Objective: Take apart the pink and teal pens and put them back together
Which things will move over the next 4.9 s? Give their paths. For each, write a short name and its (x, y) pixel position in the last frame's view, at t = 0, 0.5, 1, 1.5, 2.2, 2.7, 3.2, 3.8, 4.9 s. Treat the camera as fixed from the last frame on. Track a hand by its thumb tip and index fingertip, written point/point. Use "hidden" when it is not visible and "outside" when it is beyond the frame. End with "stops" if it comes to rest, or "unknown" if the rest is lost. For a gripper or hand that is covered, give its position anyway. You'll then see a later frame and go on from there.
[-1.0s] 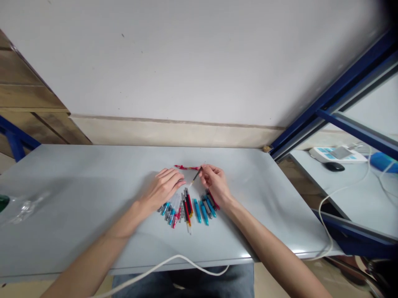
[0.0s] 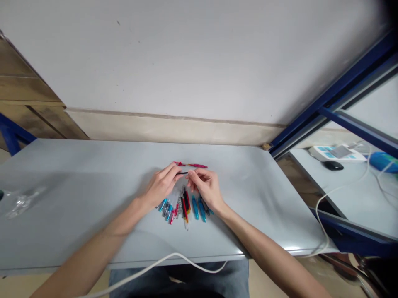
black ink refill: (183, 173) (174, 167) (176, 171) stops
pink pen grip section: (211, 196) (211, 196) (211, 196) (211, 196) (211, 196) (211, 196) (211, 196) (211, 196) (208, 169)
left hand: (181, 175)/(182, 178) (174, 169)/(176, 172) (176, 171)/(179, 175) (176, 172)/(179, 175) (177, 173)/(178, 177) (177, 174)/(181, 175) (179, 177)/(183, 176) (179, 177)/(183, 176) (176, 175)/(179, 175)
right hand: (189, 171)/(187, 181) (183, 207)/(180, 211) (182, 205)/(181, 212) (180, 212)/(178, 216) (177, 216)/(178, 223) (194, 175)/(191, 176) (193, 174)/(189, 174) (196, 172)/(195, 165) (211, 157)/(204, 169)

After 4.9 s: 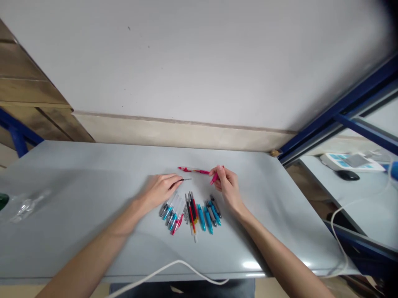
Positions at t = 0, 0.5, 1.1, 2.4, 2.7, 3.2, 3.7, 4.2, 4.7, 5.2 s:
clear pen barrel with pink clip: (177, 183) (176, 183) (175, 184) (183, 188) (183, 186) (186, 182) (190, 176) stops
pink pen grip section: (215, 177) (199, 176) (199, 176) (193, 184) (194, 182) (199, 178) (205, 175) (207, 176) (204, 179) (204, 179)
clear pen barrel with grey clip: hidden hidden hidden hidden hidden hidden hidden (166, 206) (165, 205) (161, 197)
left hand: (181, 181)/(184, 181) (179, 181)/(183, 181) (179, 180)/(182, 181) (187, 185)/(191, 181) (187, 182)/(190, 178) (185, 179)/(187, 175) (179, 175)/(184, 166) (170, 178)/(172, 180) (168, 191)/(163, 195) (171, 182)/(164, 188)
right hand: (218, 165)/(211, 176) (205, 173)/(204, 173) (205, 173)/(204, 172) (199, 181)/(198, 186) (202, 177)/(200, 182) (205, 173)/(205, 183) (209, 170)/(211, 182) (212, 174)/(210, 174) (194, 195)/(199, 197) (195, 187)/(198, 192)

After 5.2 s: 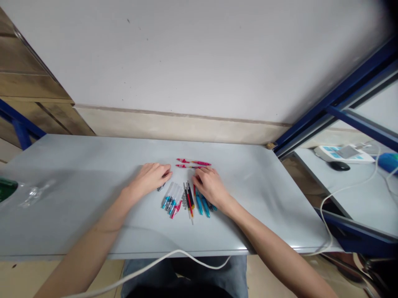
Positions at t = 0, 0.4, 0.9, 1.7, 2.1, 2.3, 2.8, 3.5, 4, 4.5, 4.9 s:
red ink refill: (195, 192) (196, 191) (196, 192) (197, 186) (200, 179) (206, 176) (207, 176) (199, 166) (199, 165) (187, 173) (187, 174)
clear pen barrel with grey clip: (161, 186) hidden hidden hidden hidden hidden (182, 177) (181, 176) (180, 175) (175, 175) hidden
left hand: (170, 173)/(164, 178) (173, 171)/(168, 175) (175, 171)/(169, 174) (176, 170)/(171, 173) (182, 172)/(180, 171) (184, 173)/(187, 171) (187, 178)/(187, 176) (186, 177)/(186, 175) (185, 176)/(186, 174) (186, 175)/(186, 173) (187, 176)/(189, 176)
right hand: (193, 177)/(196, 182) (195, 175)/(196, 182) (193, 175)/(196, 179) (198, 172)/(200, 181) (199, 166)/(203, 178) (203, 161)/(205, 172) (205, 160)/(203, 165) (211, 157)/(208, 161) (209, 158)/(207, 162) (195, 171)/(195, 175) (193, 171)/(194, 176)

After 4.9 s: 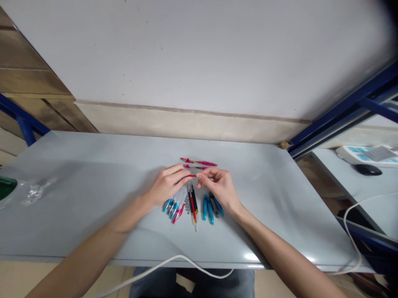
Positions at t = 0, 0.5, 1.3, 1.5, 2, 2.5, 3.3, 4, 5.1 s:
grey pen grip section: (219, 197) (219, 197) (219, 197) (219, 197) (219, 197) (219, 197) (219, 197) (219, 197) (211, 171)
left hand: (190, 178)/(192, 178) (184, 171)/(186, 172) (184, 172)/(186, 173) (184, 172)/(186, 173) (185, 173)/(187, 173) stops
right hand: (197, 174)/(198, 179) (185, 212)/(189, 204) (192, 196)/(195, 193) (198, 183)/(199, 181) (203, 172)/(203, 172) (202, 172)/(202, 172) (202, 173)/(202, 173) (215, 167)/(214, 166) (216, 158)/(210, 168)

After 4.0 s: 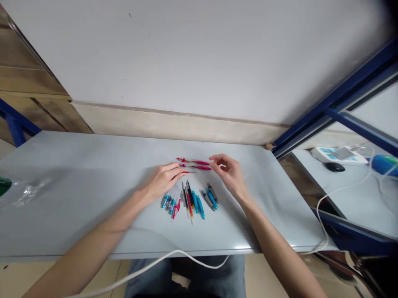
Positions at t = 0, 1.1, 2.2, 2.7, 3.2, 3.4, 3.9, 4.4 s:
grey pen grip section: (213, 193) (206, 169) (199, 166) (199, 168) (197, 168) (199, 166) (195, 168) (192, 172)
left hand: (184, 173)/(187, 174) (183, 172)/(185, 172) (184, 173)/(181, 162) (184, 174)/(182, 173) (184, 173)/(182, 173) (183, 172)/(182, 173) (184, 173)/(185, 171) (188, 176)/(192, 165)
right hand: (210, 165)/(208, 164) (210, 156)/(205, 166) (207, 162)/(203, 163) (206, 162)/(202, 163) (205, 163)/(202, 164) (207, 162)/(203, 164) (203, 166)/(201, 165) (200, 172)/(196, 171)

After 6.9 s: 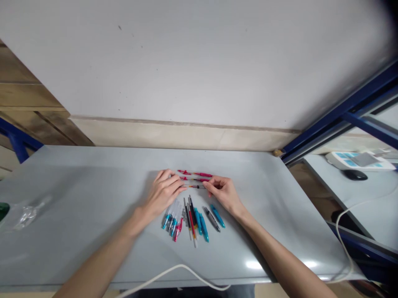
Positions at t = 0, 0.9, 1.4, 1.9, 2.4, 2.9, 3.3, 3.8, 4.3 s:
black ink refill: hidden hidden (193, 217) (194, 213) (196, 210) (198, 204) (202, 195) (197, 183) (193, 183)
clear pen barrel with teal clip: (167, 217) (167, 217) (166, 217) (167, 216) (167, 212) (167, 209) (171, 196) (177, 190) (180, 189)
left hand: (186, 187)/(186, 186) (168, 194)/(161, 204) (169, 201)/(162, 206) (169, 198)/(163, 204) (173, 193)/(165, 201) (174, 192)/(170, 196) (173, 192)/(171, 194) (181, 188)/(180, 185) (182, 189)/(183, 186)
right hand: (204, 181)/(210, 192) (210, 185)/(210, 186) (192, 203)/(197, 206) (194, 198)/(197, 202) (195, 195)/(196, 200) (200, 188)/(204, 199) (204, 179)/(201, 186) (211, 173)/(207, 177) (205, 177)/(202, 179)

